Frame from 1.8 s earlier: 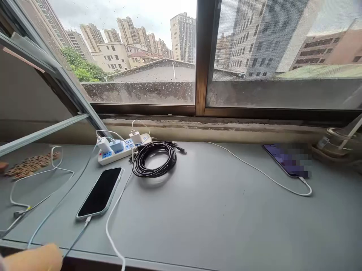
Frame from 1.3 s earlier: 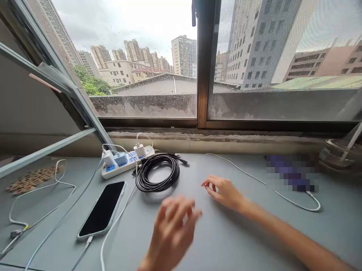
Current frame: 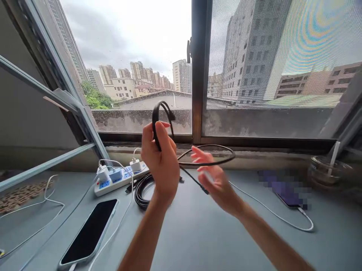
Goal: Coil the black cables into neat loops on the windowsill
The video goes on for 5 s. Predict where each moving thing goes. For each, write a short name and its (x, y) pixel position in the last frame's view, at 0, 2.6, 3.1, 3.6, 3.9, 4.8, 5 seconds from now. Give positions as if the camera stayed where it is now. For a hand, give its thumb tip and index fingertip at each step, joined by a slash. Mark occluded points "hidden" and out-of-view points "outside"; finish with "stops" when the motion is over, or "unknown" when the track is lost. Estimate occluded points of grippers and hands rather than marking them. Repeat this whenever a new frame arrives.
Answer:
black HDMI cable: (173, 139) (233, 138) (212, 130) (222, 141) (200, 152) (202, 154) (214, 158)
left hand: (160, 123)/(168, 134) (216, 143)/(195, 124) (174, 127)/(146, 111) (165, 120)/(159, 118) (182, 128)/(192, 128) (194, 125)/(193, 134) (192, 127)/(193, 142)

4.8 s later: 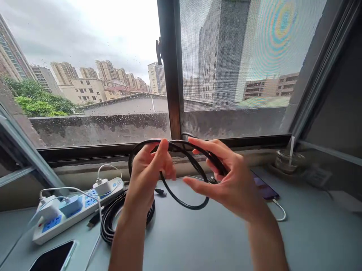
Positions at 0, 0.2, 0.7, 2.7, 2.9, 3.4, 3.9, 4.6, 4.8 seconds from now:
black HDMI cable: (184, 166) (199, 167) (204, 166) (202, 142) (204, 136) (175, 155) (182, 160) (187, 165) (185, 161)
left hand: (170, 139)/(170, 148) (169, 140)/(172, 156) (191, 160)/(185, 151) (199, 153)/(207, 165) (180, 142)/(184, 156) (165, 145)/(162, 156) (158, 138)/(152, 168) (178, 147)/(180, 152) (179, 150)/(182, 150)
right hand: (191, 172)/(190, 138) (207, 154)/(200, 134) (216, 156)/(208, 137) (220, 147)/(223, 123) (234, 130)/(233, 119) (193, 148)/(190, 129) (202, 148)/(197, 135) (205, 143)/(204, 134) (201, 142)/(205, 134)

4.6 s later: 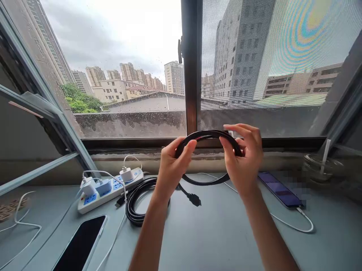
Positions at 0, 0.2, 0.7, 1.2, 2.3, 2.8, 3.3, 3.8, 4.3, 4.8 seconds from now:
black HDMI cable: hidden hidden (199, 165) (196, 172) (200, 162) (201, 187) (200, 190) (199, 194) stops
left hand: (197, 140)/(198, 145) (199, 142)/(200, 143) (180, 141)/(178, 157) (189, 139)/(184, 140) (188, 150)/(186, 151) (186, 183)/(188, 180) (190, 174)/(187, 172) (169, 175)/(163, 179) (162, 180)/(157, 183) (153, 186)/(159, 182)
right hand: (224, 137)/(223, 129) (219, 137)/(223, 129) (213, 155)/(218, 172) (210, 155)/(204, 142) (213, 156)/(214, 157) (210, 182)/(214, 183) (211, 183)/(212, 183) (213, 176)/(212, 173) (203, 171)/(208, 173) (201, 171)/(207, 174)

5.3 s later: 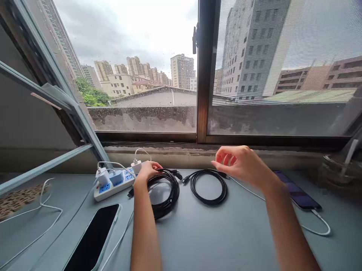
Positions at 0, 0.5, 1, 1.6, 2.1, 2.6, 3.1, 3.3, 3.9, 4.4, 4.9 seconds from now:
black HDMI cable: (159, 192) (162, 181) (195, 171) (220, 182) hidden hidden hidden hidden hidden (323, 220) hidden
left hand: (164, 174)/(162, 171) (163, 155)/(157, 151) (177, 136)/(165, 126) (196, 139)/(192, 131) (191, 134)/(189, 134) (196, 128)/(191, 128) (196, 136)/(192, 134) (203, 140)/(200, 134) (163, 140)/(163, 124) (222, 150)/(226, 172) (267, 177)/(260, 190)
right hand: (214, 164)/(219, 167) (218, 163)/(223, 166) (208, 182)/(206, 166) (222, 149)/(222, 144) (239, 149)/(214, 149) (271, 189)/(222, 133) (218, 238)/(203, 213) (222, 194)/(216, 207) (342, 119)/(302, 124) (272, 128)/(249, 118) (252, 137)/(239, 140)

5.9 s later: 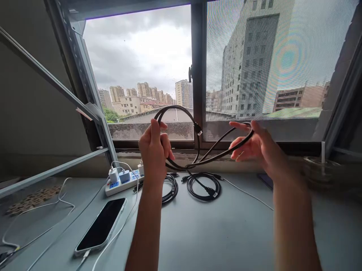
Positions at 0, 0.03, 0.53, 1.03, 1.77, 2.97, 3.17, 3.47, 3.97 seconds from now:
black HDMI cable: (195, 149) (195, 149) (192, 149) (197, 138) (222, 148) (187, 161) (200, 164) (214, 153) (212, 150)
left hand: (158, 117)/(168, 131) (159, 117)/(169, 131) (152, 124)/(166, 138) (123, 126)/(142, 131) (118, 133)/(123, 142) (185, 131)/(195, 125) (179, 124)/(187, 121) (171, 121)/(180, 120) (166, 120)/(174, 120)
right hand: (247, 123)/(228, 126) (242, 124)/(223, 126) (239, 124)/(228, 143) (297, 110)/(284, 118) (318, 119)/(317, 121) (200, 161)/(194, 135) (209, 145)/(203, 131) (238, 125)/(232, 118) (219, 138)/(218, 127)

